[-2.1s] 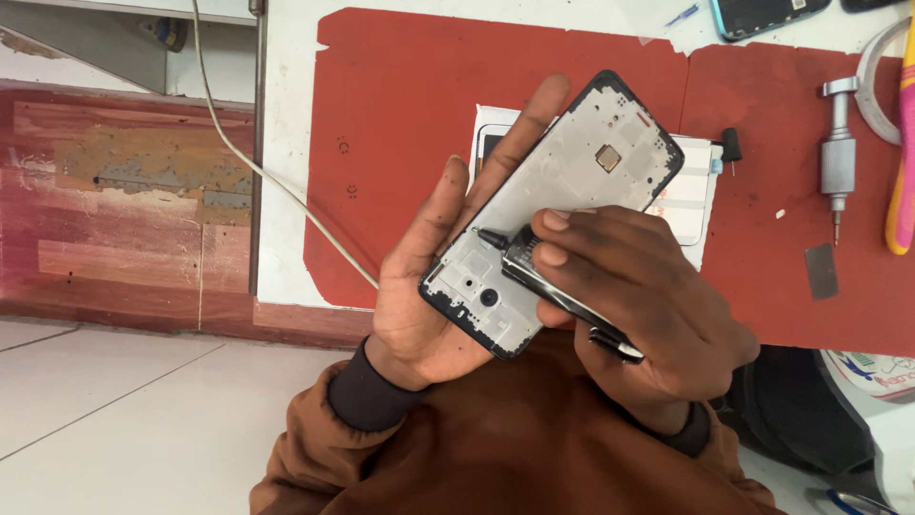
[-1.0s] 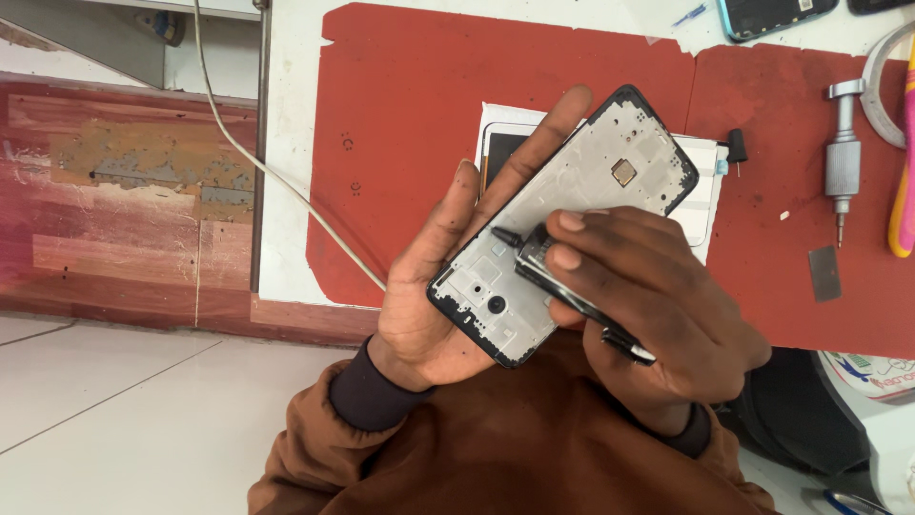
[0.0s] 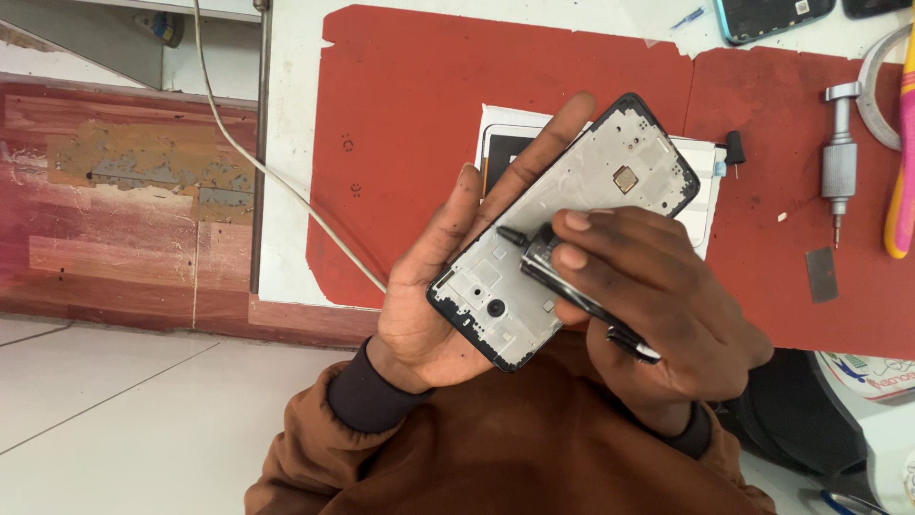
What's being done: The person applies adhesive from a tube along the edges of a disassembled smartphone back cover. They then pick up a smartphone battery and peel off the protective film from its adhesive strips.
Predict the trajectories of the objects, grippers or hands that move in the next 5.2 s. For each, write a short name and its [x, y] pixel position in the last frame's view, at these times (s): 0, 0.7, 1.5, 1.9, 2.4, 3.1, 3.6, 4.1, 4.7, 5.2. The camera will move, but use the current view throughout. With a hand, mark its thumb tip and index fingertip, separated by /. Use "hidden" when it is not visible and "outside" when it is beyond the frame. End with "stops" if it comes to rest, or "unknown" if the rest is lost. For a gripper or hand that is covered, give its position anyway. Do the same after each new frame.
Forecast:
black adhesive tube: [578, 293] [588, 289] [591, 287] [599, 282] [602, 285] [607, 282] [620, 267] stops
right hand: [547, 275]/[574, 246] [561, 263]/[586, 240] [570, 259]/[591, 235] [571, 260]/[598, 232] [579, 258]/[601, 233] [585, 251]/[608, 226] [592, 242]/[629, 215] [600, 234]/[632, 210] [597, 236]/[624, 210] [591, 234]/[629, 211]

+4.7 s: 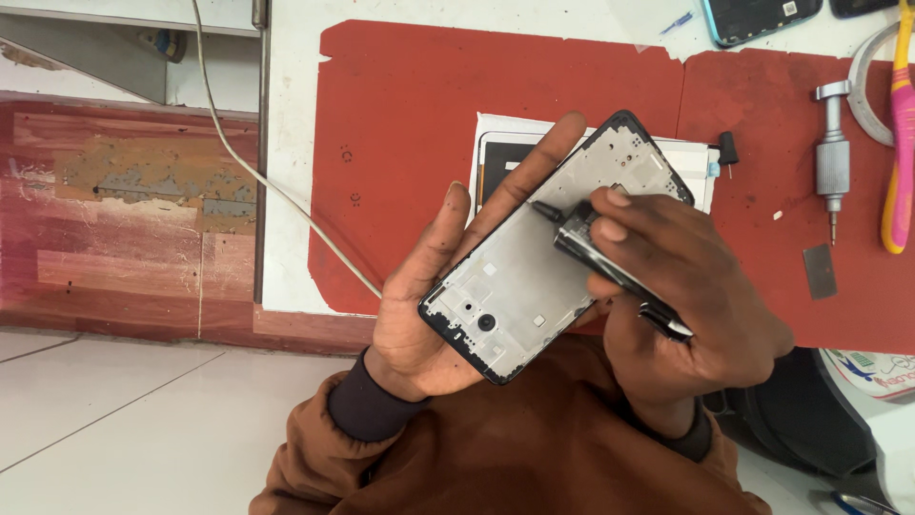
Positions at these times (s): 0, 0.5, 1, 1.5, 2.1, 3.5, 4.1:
grey phone frame with black edges: [555, 246] [556, 246] [557, 248] [557, 250] [557, 251] [554, 259] [557, 264]
black adhesive tube: [610, 269] [616, 266] [617, 267] [631, 258] [634, 256] [674, 241] [676, 255]
left hand: [442, 180]/[562, 141] [441, 182]/[562, 140] [444, 186]/[566, 146] [444, 191]/[566, 143] [445, 190]/[573, 140] [444, 194]/[573, 146] [446, 196]/[582, 155]
right hand: [589, 241]/[614, 215] [583, 239]/[618, 216] [591, 238]/[624, 213] [615, 228]/[638, 205] [620, 226]/[642, 204] [692, 220]/[698, 203] [652, 233]/[674, 209]

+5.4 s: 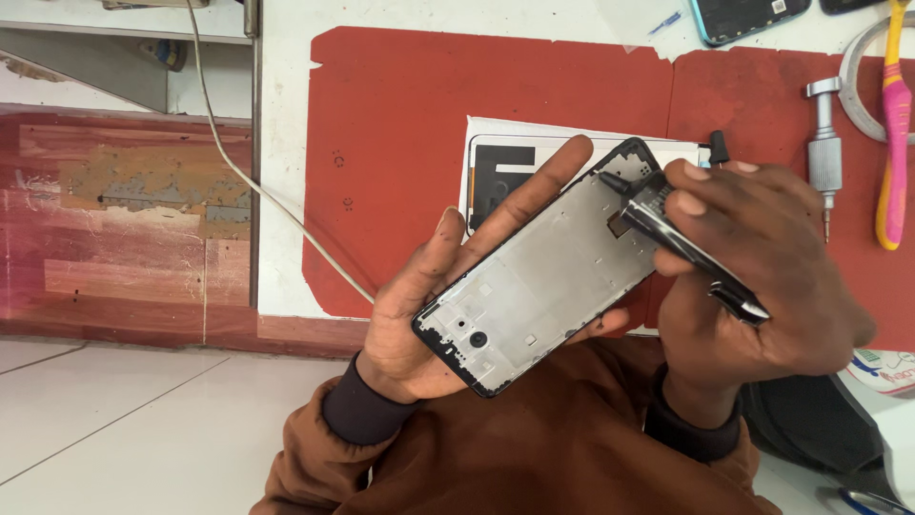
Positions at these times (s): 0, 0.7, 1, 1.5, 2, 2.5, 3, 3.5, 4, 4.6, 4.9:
black adhesive tube: [681, 243] [691, 236] [694, 238] [699, 233] [708, 232] [715, 230] [717, 231] [728, 227] [724, 228] [743, 233] [733, 230]
right hand: [650, 223]/[680, 199] [658, 215]/[693, 196] [662, 217]/[697, 193] [676, 199]/[704, 194] [679, 204]/[717, 186] [693, 192]/[720, 188] [704, 195]/[726, 189] [730, 194]/[744, 187] [720, 197]/[735, 189] [720, 202]/[755, 190] [726, 195]/[746, 191]

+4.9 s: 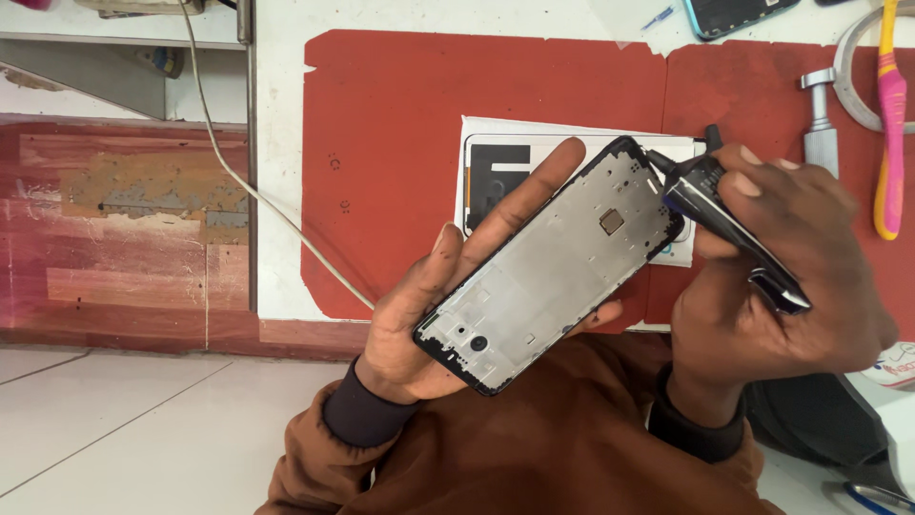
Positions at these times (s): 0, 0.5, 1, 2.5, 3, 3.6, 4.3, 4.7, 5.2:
grey phone frame with black edges: [549, 266] [548, 266] [543, 261] [326, 213] [356, 207] [369, 194] [371, 193] [407, 207] [432, 220]
black adhesive tube: [726, 226] [721, 227] [867, 214] [546, 346] [556, 298] [542, 276] [539, 275] [558, 302] [811, 271]
small black tube cap with pin: [712, 137] [712, 137] [712, 137] [737, 133] [751, 230] [694, 321] [684, 317] [609, 390] outside
left hand: [437, 217]/[567, 160] [438, 225]/[564, 162] [421, 214]/[547, 143] [573, 354]/[526, 295] [558, 298]/[536, 252] [548, 279]/[537, 230] [544, 284]/[539, 234] [577, 323]/[560, 259] [518, 414]/[457, 221]
right hand: [719, 191]/[738, 186] [713, 193]/[734, 185] [853, 238]/[888, 215] [751, 153]/[756, 115] [740, 227]/[765, 200] [703, 324]/[699, 295] [679, 297]/[694, 292] [579, 369]/[597, 333] [753, 268]/[829, 173]

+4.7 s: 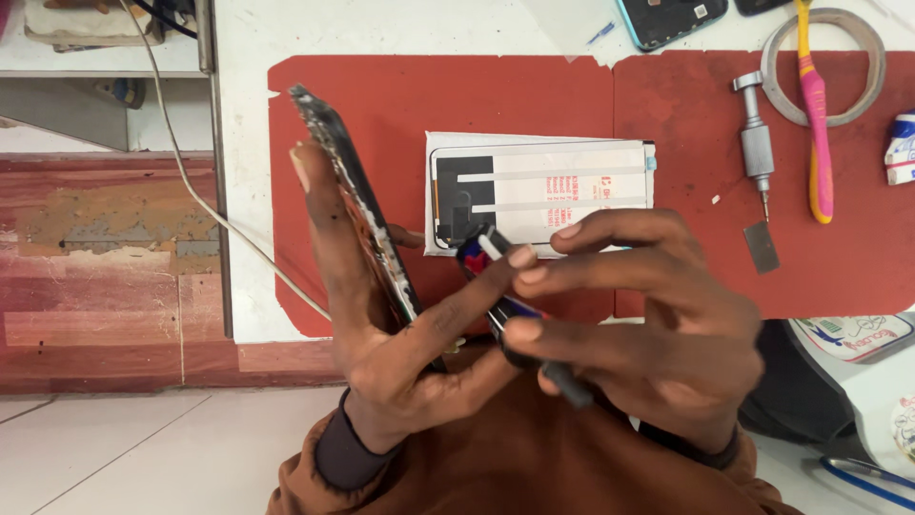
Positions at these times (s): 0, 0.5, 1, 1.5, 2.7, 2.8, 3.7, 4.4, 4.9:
grey phone frame with black edges: [365, 222] [389, 232] [362, 212] [332, 174] [345, 181] stops
black adhesive tube: [508, 303] [730, 253] [701, 174] [689, 183] [696, 169] stops
small black tube cap with pin: [568, 383] [881, 283] [739, 77] [728, 87] [719, 83] stops
replacement phone screen panel with white strips: [539, 195] [539, 195] [539, 195] [539, 195] [539, 195] [539, 195] [539, 193] [564, 273] [535, 292]
left hand: [535, 322]/[513, 261] [477, 416]/[405, 232] [123, 325]/[206, 130] [201, 211]/[207, 92] [317, 234]/[301, 146] [313, 234]/[300, 145] [448, 447]/[461, 417] [583, 352]/[569, 268] [540, 289]/[568, 242]
right hand: [539, 366]/[551, 330] [681, 256]/[738, 165] [688, 124]/[753, 72] [685, 122]/[745, 87] [568, 224]/[605, 122] [539, 256]/[543, 116] [549, 255]/[566, 135] [569, 326]/[613, 200] [613, 242]/[652, 197]

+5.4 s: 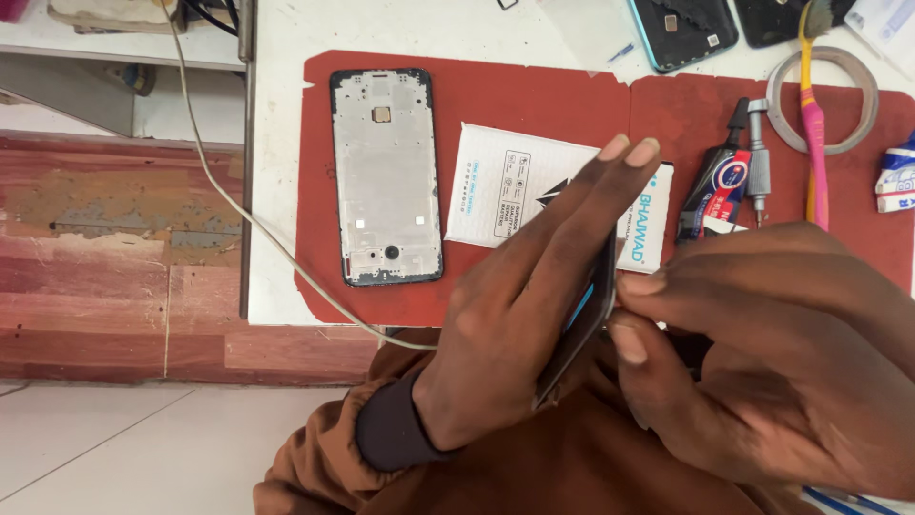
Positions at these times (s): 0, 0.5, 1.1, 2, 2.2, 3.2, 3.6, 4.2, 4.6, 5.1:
replacement phone screen panel with white strips: [586, 300] [599, 277] [611, 276] [594, 289] [595, 289] [607, 241] [599, 280] [542, 240] [554, 236] [565, 234]
thin white adhesive backing strip: hidden hidden hidden hidden hidden hidden [636, 276] [749, 221] [812, 223] [888, 225]
left hand: [627, 279]/[613, 173] [613, 257]/[633, 163] [669, 283]/[661, 175] [624, 278]/[631, 169] [632, 286]/[628, 176] [682, 314]/[654, 165] [626, 243]/[634, 168] [546, 224]/[499, 135] [547, 218]/[499, 121] [631, 282]/[537, 135]
right hand: [631, 318]/[665, 282] [646, 313]/[690, 279] [638, 336]/[668, 304] [626, 291]/[646, 255] [625, 279]/[653, 243] [655, 313]/[696, 295] [665, 274]/[681, 248] [876, 262]/[865, 274] [876, 275]/[873, 283] [843, 260]/[849, 261]

